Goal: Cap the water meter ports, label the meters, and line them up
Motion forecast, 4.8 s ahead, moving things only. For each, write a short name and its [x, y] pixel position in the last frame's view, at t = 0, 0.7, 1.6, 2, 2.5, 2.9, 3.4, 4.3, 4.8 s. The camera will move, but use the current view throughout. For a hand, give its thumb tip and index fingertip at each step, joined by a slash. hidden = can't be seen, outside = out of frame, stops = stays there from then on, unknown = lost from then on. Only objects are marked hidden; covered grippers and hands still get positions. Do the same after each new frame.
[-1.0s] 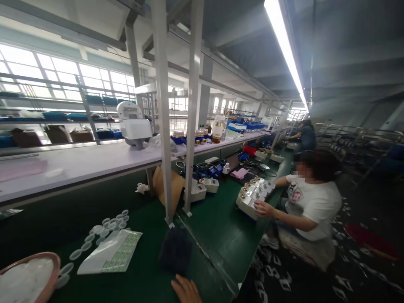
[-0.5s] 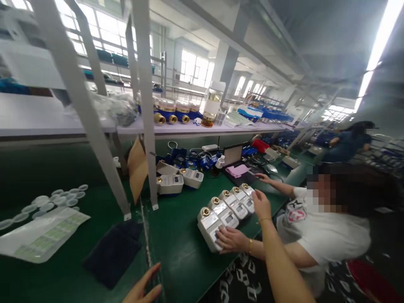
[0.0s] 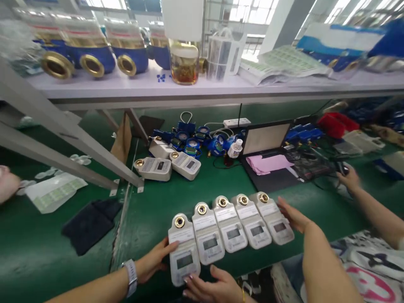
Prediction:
white and blue water meter: [127, 266] [148, 225] [19, 275] outside outside outside outside outside outside
white and blue water meter: [208, 235] [177, 232] [132, 235] [140, 231] stops
white and blue water meter: [230, 226] [200, 222] [155, 224] stops
white and blue water meter: [252, 222] [221, 216] [178, 223] stops
white and blue water meter: [274, 219] [238, 209] [191, 219] stops
sheet of green labels: [56, 191] [56, 191] [56, 191] [56, 191] [54, 186] [92, 182] [94, 179] stops
right hand: [226, 248]/[222, 255] [237, 199]/[233, 206] unknown

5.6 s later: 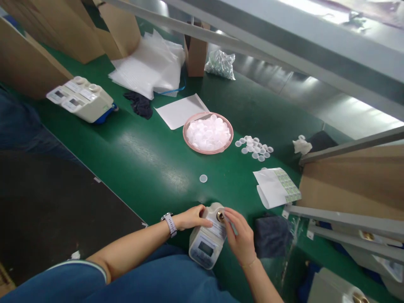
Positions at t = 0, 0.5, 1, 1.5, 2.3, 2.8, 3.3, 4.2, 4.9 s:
white and blue water meter: [209, 237] [210, 244] [212, 243] [202, 237] [167, 186] [161, 184] stops
white and blue water meter: outside outside outside outside outside outside outside [228, 258] [218, 239]
translucent plastic cap: [223, 215] [224, 224] [218, 214] [211, 213] [161, 168] hidden hidden hidden hidden
translucent plastic cap: [203, 178] [203, 178] [203, 178] [203, 178] [204, 191] [285, 290] outside [243, 230] hidden
left hand: [212, 226]/[209, 216] [215, 233]/[212, 221] [217, 235]/[213, 222] [203, 225]/[207, 218] [164, 177]/[167, 184] [249, 220]/[242, 206] outside/[329, 294] [237, 285]/[232, 248] [221, 240]/[217, 224]
right hand: [227, 221]/[222, 213] [226, 231]/[223, 217] [222, 201]/[217, 203] [210, 191]/[208, 189] [205, 199]/[201, 194] [273, 283]/[268, 269] outside [245, 225]/[235, 225] [219, 153]/[220, 148]

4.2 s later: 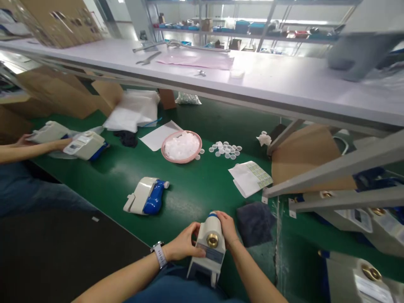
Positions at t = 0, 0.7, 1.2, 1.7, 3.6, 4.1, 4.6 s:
white and blue water meter: [209, 247] [199, 231] [202, 238] [206, 240] hidden hidden hidden
white and blue water meter: [353, 282] [353, 282] [353, 282] [353, 282] [353, 282] [353, 282] [362, 299]
translucent plastic cap: hidden [199, 156] [206, 213] [207, 211] hidden hidden hidden
left hand: [206, 257]/[206, 232] [194, 226]/[196, 217] [200, 228]/[199, 219] [206, 231]/[203, 220] unknown
right hand: [217, 211]/[212, 215] [193, 160]/[194, 155] [206, 221]/[207, 212] [209, 200]/[207, 207] [213, 174]/[216, 168] unknown

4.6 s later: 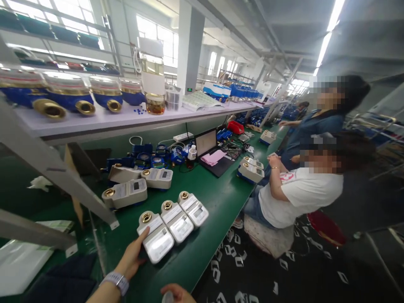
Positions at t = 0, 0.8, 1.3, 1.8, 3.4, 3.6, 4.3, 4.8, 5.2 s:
white and blue water meter: [155, 237] outside outside hidden outside outside outside outside outside
translucent plastic cap: hidden [161, 275] outside hidden hidden hidden outside outside outside
translucent plastic cap: hidden [155, 296] hidden hidden outside outside hidden hidden hidden
left hand: [148, 228]/[152, 234] outside unknown

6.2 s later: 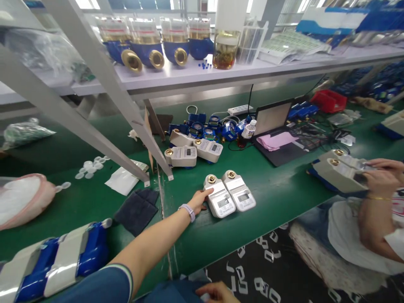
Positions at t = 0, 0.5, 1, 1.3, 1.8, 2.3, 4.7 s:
white and blue water meter: [218, 196] [168, 252] [149, 264] [154, 253] [155, 256] [157, 255] hidden
translucent plastic cap: [187, 219] [196, 212] [155, 226] hidden hidden hidden hidden
translucent plastic cap: [187, 230] [198, 222] [165, 221] [144, 220] [139, 229] [126, 233] hidden
left hand: [214, 190]/[211, 192] [161, 273]/[160, 238] [131, 288]/[135, 254] [137, 248]/[141, 241] [138, 247]/[142, 238] [135, 250]/[141, 237] [233, 188]/[228, 190]

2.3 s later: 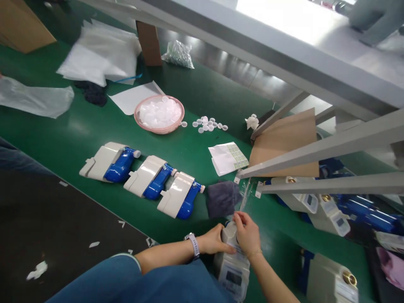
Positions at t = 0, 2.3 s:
white and blue water meter: [331, 282] [321, 285]
left hand: [235, 255]/[227, 235] [350, 299]/[325, 280]
right hand: [235, 214]/[233, 214] outside

